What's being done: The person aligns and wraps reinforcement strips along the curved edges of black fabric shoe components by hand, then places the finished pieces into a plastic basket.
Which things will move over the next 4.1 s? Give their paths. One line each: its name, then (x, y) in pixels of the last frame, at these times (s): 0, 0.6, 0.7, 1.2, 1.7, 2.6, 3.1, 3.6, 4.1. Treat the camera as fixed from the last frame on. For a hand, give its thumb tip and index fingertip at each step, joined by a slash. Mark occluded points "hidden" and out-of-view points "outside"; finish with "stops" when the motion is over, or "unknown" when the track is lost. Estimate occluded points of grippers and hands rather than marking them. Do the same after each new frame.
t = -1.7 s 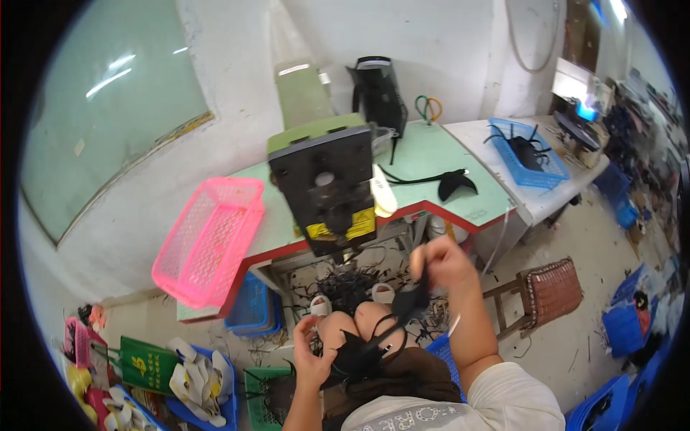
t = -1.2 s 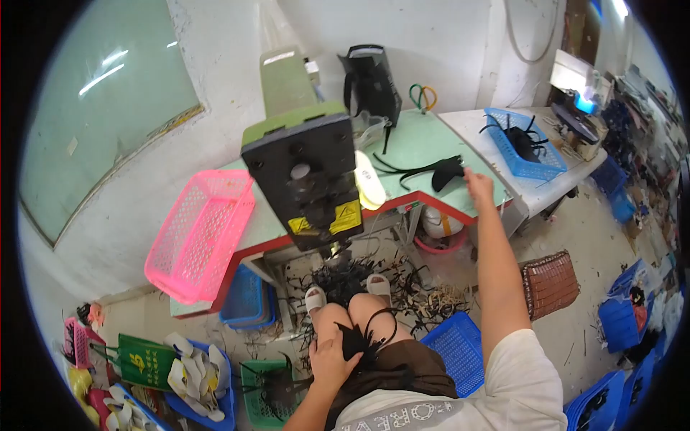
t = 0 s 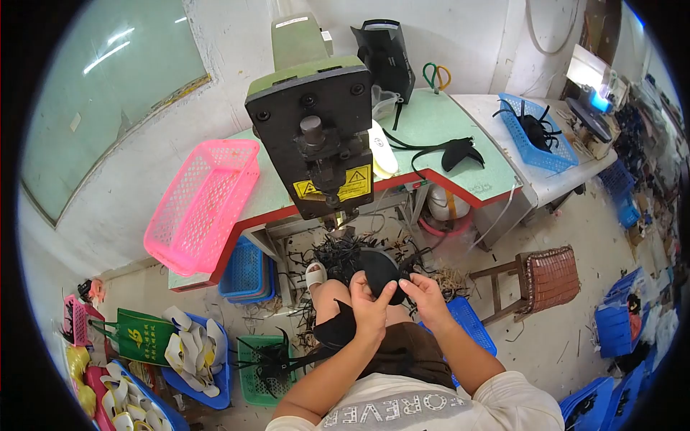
black fabric shoe piece with strips: (381, 274) (403, 291) (391, 286) (378, 270) (385, 248) (364, 242) (350, 243) (333, 250) (343, 250)
left hand: (392, 283)/(374, 275) (389, 286)/(389, 282) (377, 281)/(378, 276) (356, 270)/(357, 270) (358, 236)/(363, 245) (337, 244)/(341, 253) (321, 257)/(330, 264) (304, 264)/(314, 267) (316, 272)/(325, 264)
right hand: (401, 282)/(401, 291) (418, 305)/(428, 293) (414, 301)/(425, 288) (415, 278)/(410, 272) (420, 259)/(419, 257) (402, 242)/(402, 237) (384, 231)/(385, 230) (364, 233)/(364, 231) (367, 229)/(368, 227)

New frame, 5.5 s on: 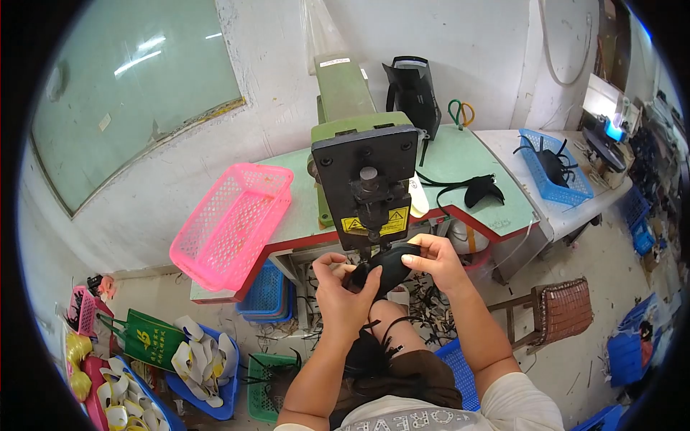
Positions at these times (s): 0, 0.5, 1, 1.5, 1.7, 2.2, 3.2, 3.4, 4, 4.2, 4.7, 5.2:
black fabric shoe piece with strips: (386, 267) (368, 281) (361, 302) (482, 189) stops
black fabric shoe piece with strips: (364, 351) (364, 351) (364, 351) (370, 345) (370, 343) (368, 316) (425, 310) (422, 330) (408, 288) (409, 279) stops
left hand: (374, 272)/(343, 262) (351, 285)/(341, 280) (339, 320)/(337, 315) (375, 363)/(356, 337) (372, 362)/(361, 332) (370, 329)/(374, 322) (425, 320)/(415, 307) (422, 320)/(418, 312) (390, 284)/(390, 286) (392, 275)/(388, 280) (389, 271)/(384, 276) (389, 271)/(383, 275)
right hand: (405, 260)/(404, 254) (389, 273)/(388, 278) (377, 296)/(383, 295) (500, 187)/(495, 194) (498, 208)/(495, 212) (399, 335)/(393, 338) (432, 326)/(437, 325) (434, 348)/(443, 335) (440, 300)/(436, 292) (443, 292)/(438, 285) (437, 288)/(434, 279) (437, 287)/(433, 279)

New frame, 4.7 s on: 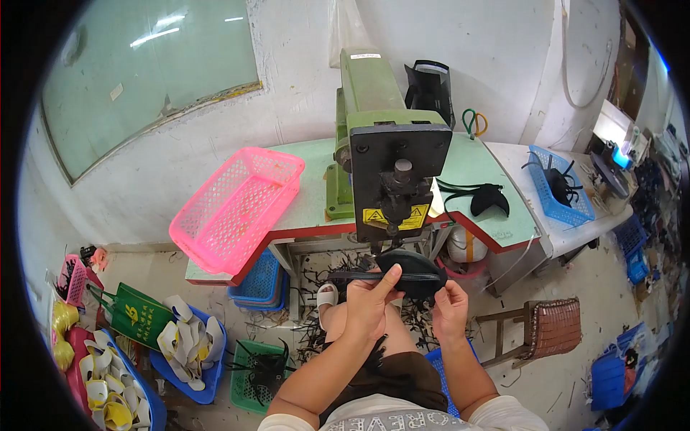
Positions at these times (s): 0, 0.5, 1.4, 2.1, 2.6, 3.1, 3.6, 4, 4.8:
black fabric shoe piece with strips: (412, 274) (412, 273) (394, 268) (376, 270) (377, 270) (375, 279) (395, 272) (397, 264) (373, 277)
left hand: (396, 268)/(390, 273) (395, 268)/(389, 272) (375, 271)/(378, 275) (348, 280)/(356, 282) (346, 283)/(356, 281) (325, 287)/(345, 289) (382, 285)/(359, 266) (386, 272)/(356, 256) (357, 295)/(344, 287)
right hand: (440, 290)/(436, 281) (439, 289)/(435, 281) (426, 269)/(424, 262) (405, 262)/(406, 255) (401, 262)/(403, 252) (400, 286)/(398, 275) (414, 269)/(413, 261) (415, 255)/(414, 249) (386, 275)/(387, 279)

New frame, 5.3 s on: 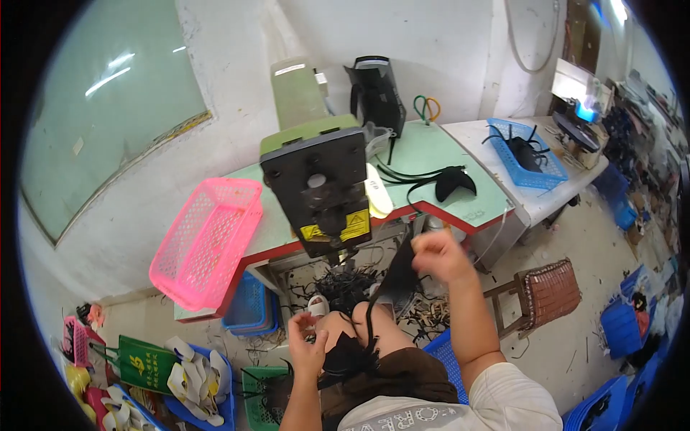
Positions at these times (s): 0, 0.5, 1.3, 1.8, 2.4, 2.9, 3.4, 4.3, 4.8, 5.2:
black fabric shoe piece with strips: (399, 276) (453, 183) stops
black fabric shoe piece with strips: (345, 354) (353, 347) (365, 306) (391, 314) (380, 281) (369, 278) (352, 275) (333, 282) (338, 284) (341, 304)
left hand: (324, 332)/(308, 315) (362, 360)/(342, 342) (378, 316)/(366, 305) (388, 312)/(382, 306) (376, 279)/(372, 277) (368, 276)/(362, 274) (350, 275)/(350, 274) (321, 284)/(329, 281) (316, 298)/(323, 291) (271, 295)/(280, 291)
right hand: (413, 261)/(418, 263) (477, 184)/(472, 191) (392, 310)/(380, 312) (414, 332)/(420, 317) (419, 296)/(410, 287) (412, 284)/(404, 276) (393, 265)/(389, 259) (366, 268)/(364, 260) (373, 262)/(366, 261) (378, 300)/(372, 288)

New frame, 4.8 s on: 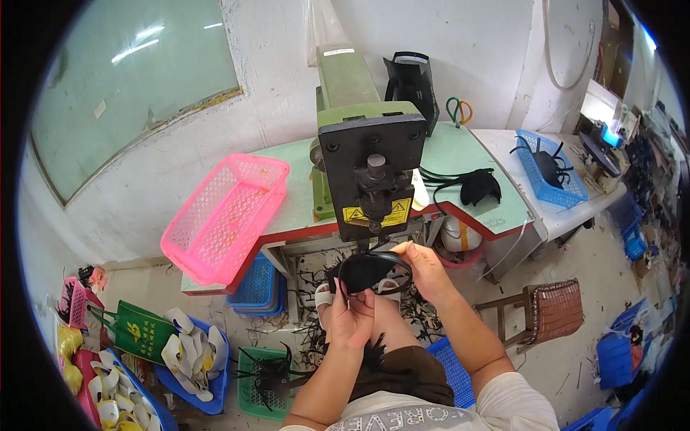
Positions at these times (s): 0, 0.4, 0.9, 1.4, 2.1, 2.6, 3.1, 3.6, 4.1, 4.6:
black fabric shoe piece with strips: (364, 272) (370, 291) (388, 263) (372, 267) (355, 289) (480, 182) stops
black fabric shoe piece with strips: (344, 349) (344, 349) (344, 349) (344, 349) (344, 349) (364, 344) (368, 303) (387, 295) (397, 294) (406, 274)
left hand: (333, 284)/(342, 279) (289, 276)/(298, 273) (378, 274)/(344, 258) (356, 273)/(325, 261) (345, 314)/(328, 307) (368, 360)/(351, 334) (360, 296)/(358, 288) (389, 298)/(378, 285) (397, 294)/(389, 288) (406, 272)/(400, 266)
right hand: (398, 254)/(391, 253) (398, 293)/(395, 280) (405, 254)/(405, 245) (396, 259)/(392, 254) (366, 285)/(375, 288) (502, 175)/(494, 181) (402, 301)/(391, 309) (403, 312)/(401, 306) (419, 312)/(424, 305) (434, 292)/(427, 279)

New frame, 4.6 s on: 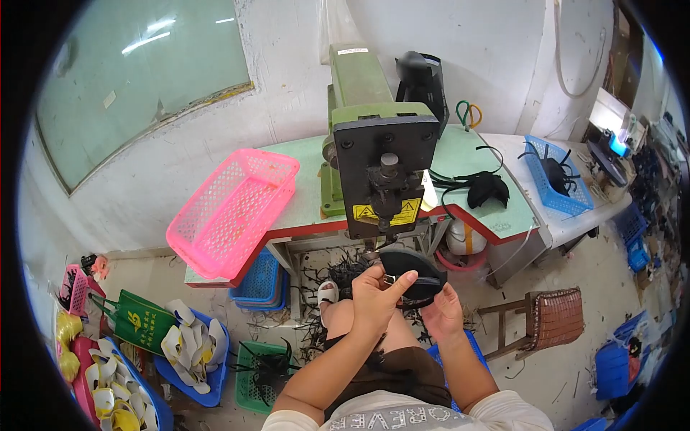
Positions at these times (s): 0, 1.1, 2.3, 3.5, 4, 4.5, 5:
black fabric shoe piece with strips: (412, 274) (388, 262) (376, 268) (387, 261) (371, 273) (410, 305) (486, 188)
left hand: (412, 272)/(406, 266) (381, 263)/(381, 262) (340, 277)/(355, 277) (375, 269)/(341, 252) (356, 290)/(345, 284) (350, 315)/(350, 305) (367, 350)/(354, 317)
right hand: (438, 293)/(432, 280) (418, 258)/(414, 253) (415, 247)/(402, 254) (411, 251)/(408, 244) (387, 267)/(389, 275) (413, 299)/(425, 294) (504, 189)/(498, 200)

